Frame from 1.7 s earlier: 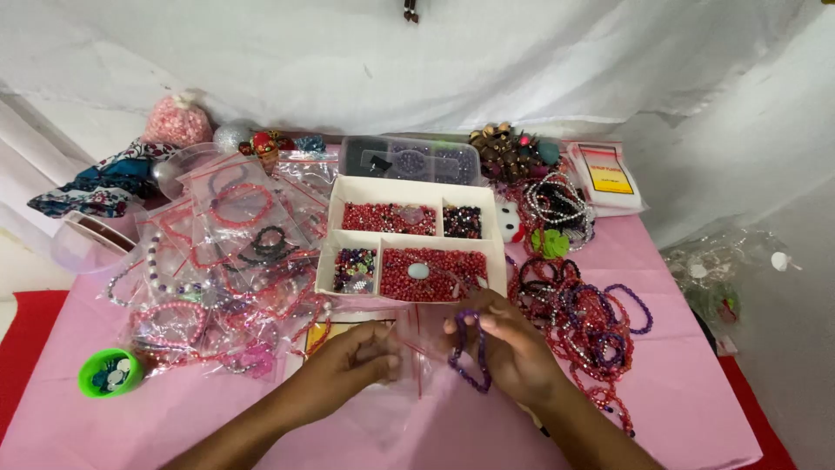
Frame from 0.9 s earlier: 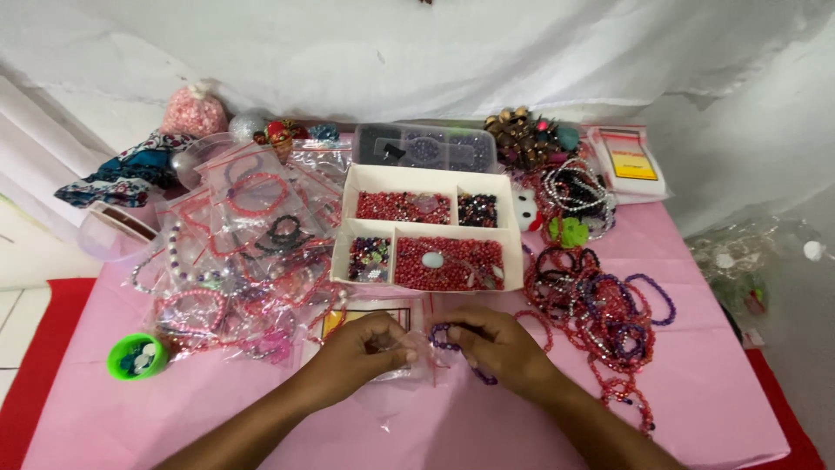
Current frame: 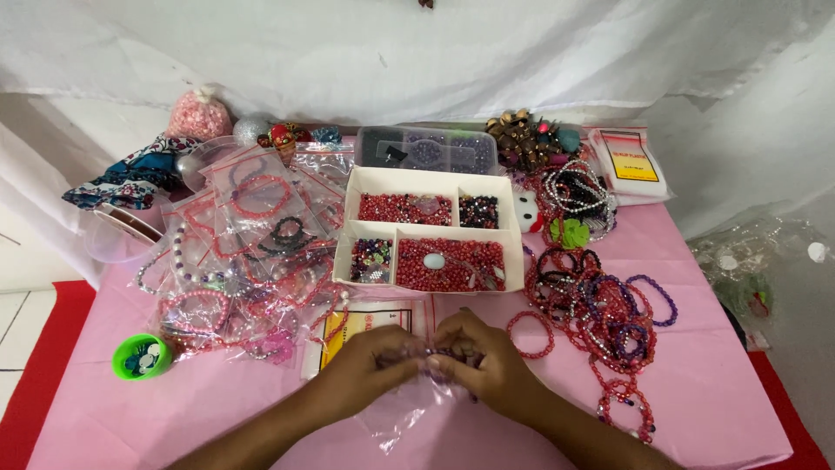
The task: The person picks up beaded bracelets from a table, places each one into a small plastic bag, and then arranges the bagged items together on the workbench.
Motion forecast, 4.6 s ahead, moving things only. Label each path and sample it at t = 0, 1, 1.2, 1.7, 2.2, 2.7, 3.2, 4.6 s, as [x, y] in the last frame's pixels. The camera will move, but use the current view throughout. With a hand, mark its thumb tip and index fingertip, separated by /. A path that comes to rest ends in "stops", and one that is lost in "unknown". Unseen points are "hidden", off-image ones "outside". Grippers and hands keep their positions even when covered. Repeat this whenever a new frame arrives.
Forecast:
purple beaded bracelet: [446, 356] [421, 338] [424, 338] [419, 371] [421, 350] [414, 362] [411, 361] [381, 405]
small clear zip bag: [404, 402] [393, 380] [394, 379] [400, 397] [396, 370] [400, 380] [402, 377] [387, 394]
left hand: [427, 364]/[422, 365] [411, 340]/[402, 348] [411, 340]/[401, 349] [419, 358]/[416, 359] [405, 337]/[412, 339] [410, 346]/[411, 337] [416, 343]/[417, 337] [412, 339]/[421, 325]
right hand: [429, 364]/[433, 347] [453, 330]/[439, 327] [454, 333]/[435, 315] [436, 351]/[422, 335] [457, 322]/[453, 315] [451, 333]/[447, 309] [450, 331]/[447, 316] [425, 370]/[425, 368]

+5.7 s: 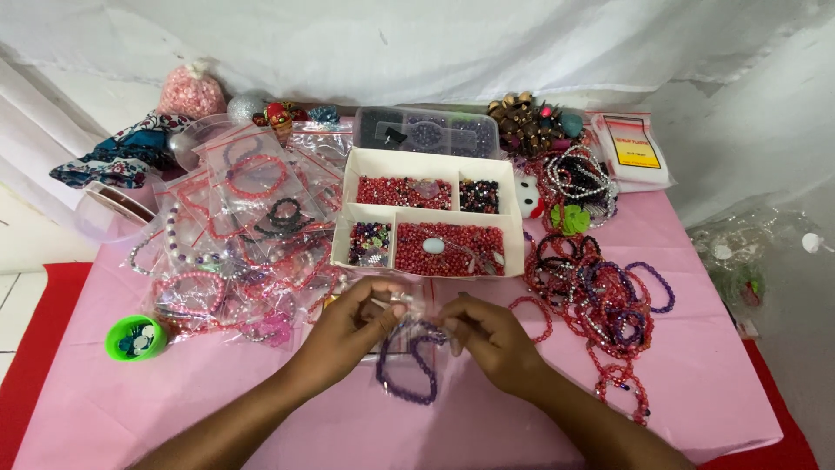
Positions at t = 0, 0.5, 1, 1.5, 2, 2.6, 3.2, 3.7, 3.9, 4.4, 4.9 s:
purple beaded bracelet: [408, 363] [407, 368] [410, 401] [412, 390] [398, 356] [413, 340] [278, 207] [224, 184] [227, 179] [230, 194] [230, 194]
small clear zip bag: [408, 352] [407, 362] [412, 391] [415, 383] [401, 348] [416, 329] [271, 201] [228, 181] [231, 178] [237, 188] [237, 188]
left hand: [400, 310]/[409, 292] [404, 312]/[400, 323] [425, 348]/[420, 344] [424, 342]/[421, 340] [395, 309]/[394, 306] [394, 312]/[398, 287] [261, 209]/[228, 188] [261, 200]/[225, 159] [281, 218]/[259, 179] [420, 363]/[428, 313] [414, 367]/[421, 293]
right hand: [448, 324]/[437, 330] [446, 331]/[442, 326] [429, 347]/[432, 341] [436, 341]/[438, 340] [448, 332]/[453, 335] [468, 307]/[467, 314] [484, 295]/[477, 295] [481, 292]/[474, 297] [476, 295]/[471, 306] [465, 309]/[458, 309] [449, 323]/[433, 314]

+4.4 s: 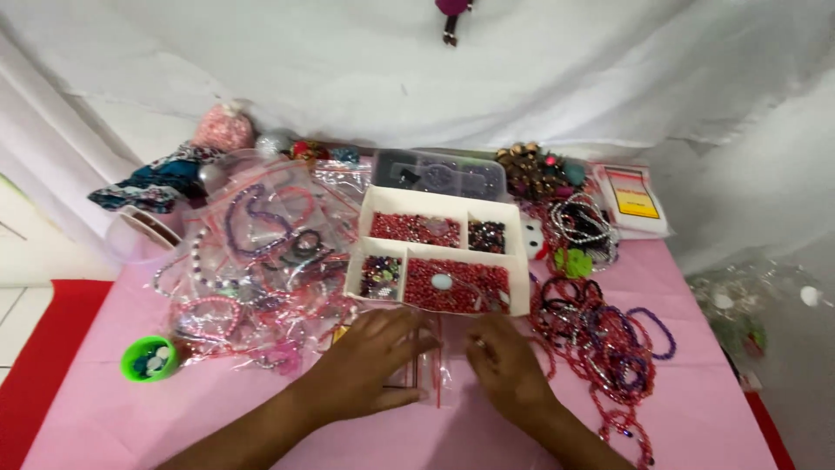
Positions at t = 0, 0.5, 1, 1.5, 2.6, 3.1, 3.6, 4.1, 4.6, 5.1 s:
small clear zip bag: hidden hidden hidden [446, 325] [433, 382] [435, 385] [440, 387] [427, 382] [416, 375] [394, 380]
left hand: [426, 396]/[436, 346] [420, 399]/[430, 326] [423, 396]/[432, 327] [425, 392]/[433, 316] [445, 406]/[427, 392] [436, 395]/[432, 393] [435, 391]/[430, 395] [422, 378]/[413, 386] [428, 405]/[430, 366] [408, 365]/[406, 367]
right hand: [471, 344]/[464, 344] [455, 357]/[440, 347] [454, 364]/[471, 375] [502, 328]/[487, 315] [434, 389]/[448, 398] [437, 383]/[450, 389] [441, 376]/[449, 394] [450, 367]/[421, 367] [456, 387]/[417, 386] [575, 323]/[585, 278]

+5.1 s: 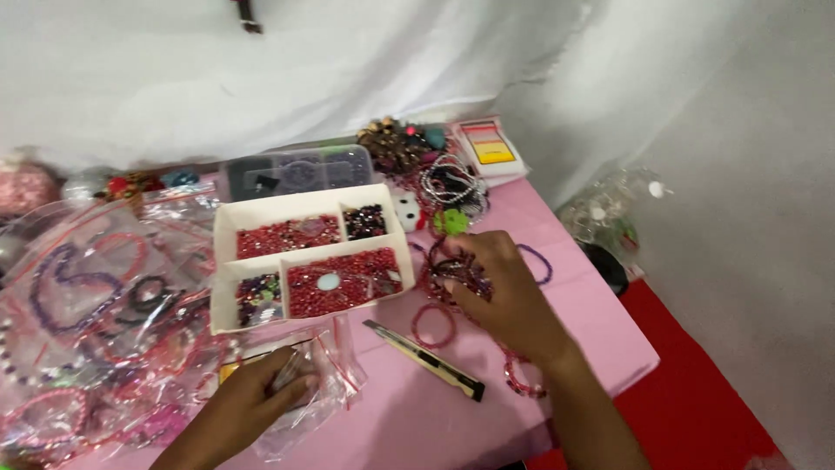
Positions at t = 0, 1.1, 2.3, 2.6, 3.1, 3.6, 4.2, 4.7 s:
red beaded bracelet: hidden hidden [452, 263] [449, 263] [458, 242] [412, 306] [334, 357] [335, 350]
bunch of red and purple bracelets: [470, 281] [509, 260] [511, 313] stops
left hand: [313, 381]/[314, 382] [308, 389]/[305, 387] [310, 387]/[302, 394] [309, 387]/[303, 395] [310, 393]/[308, 384] [310, 375]/[308, 334] [288, 370]/[305, 370] [284, 373]/[304, 346]
right hand: [447, 286]/[447, 241] [503, 255]/[499, 252] [477, 284]/[465, 297] [462, 246]/[470, 251] [470, 228]/[468, 231] [436, 264]/[420, 279] [383, 295]/[377, 304] [389, 288]/[379, 291]

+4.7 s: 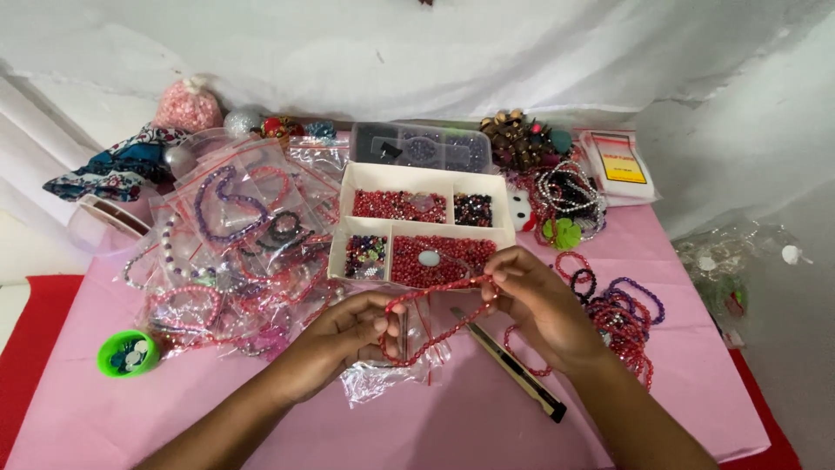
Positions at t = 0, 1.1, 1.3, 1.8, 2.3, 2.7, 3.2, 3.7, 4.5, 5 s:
small clear zip bag: [385, 366] [397, 357] [395, 357] [382, 363] [371, 367] [368, 373] [361, 377] [390, 399] stops
red beaded bracelet: [433, 320] [406, 329] [405, 328] [412, 330] [412, 330] [411, 343] [410, 347] [416, 353] [407, 355] [420, 362]
left hand: [383, 326]/[402, 308] [372, 315]/[386, 316] [370, 315]/[379, 319] [380, 317]/[394, 311] [389, 325]/[400, 312] [393, 343]/[404, 322] [400, 339]/[396, 304] [409, 356]/[414, 338] [418, 372]/[401, 343] [415, 357]/[411, 355]
right hand: [499, 276]/[488, 277] [613, 446]/[618, 443] [632, 447]/[629, 431] [601, 448]/[609, 420] [628, 335]/[644, 331] [429, 389]/[412, 336] [438, 356]/[429, 358] [441, 353]/[435, 349] [435, 362]/[430, 356] [431, 370]/[429, 363]

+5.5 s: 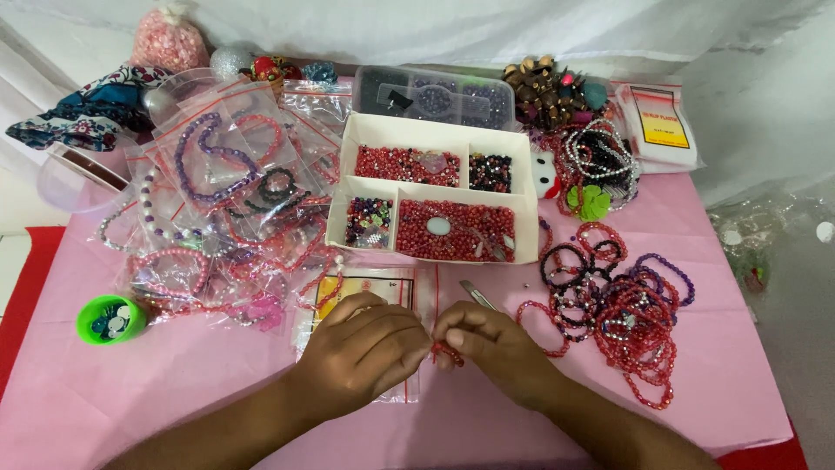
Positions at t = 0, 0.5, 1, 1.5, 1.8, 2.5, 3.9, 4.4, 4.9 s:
red beaded bracelet: [441, 350] [442, 351] [437, 351] [433, 352] [433, 352] [432, 352] [460, 290] [433, 335] [427, 338]
left hand: [426, 341]/[420, 341] [431, 343]/[423, 344] [433, 352]/[427, 348] [430, 351]/[427, 350] [430, 353]/[427, 352] [427, 349]/[423, 351] [397, 302]/[407, 293] [417, 330]/[415, 319] [423, 344]/[410, 340]
right hand: [446, 336]/[436, 342] [445, 342]/[445, 349] [440, 351]/[447, 361] [442, 354]/[446, 364] [443, 356]/[446, 364] [443, 355]/[445, 363] [512, 279]/[503, 282] [419, 381]/[446, 313] [431, 349]/[436, 311]

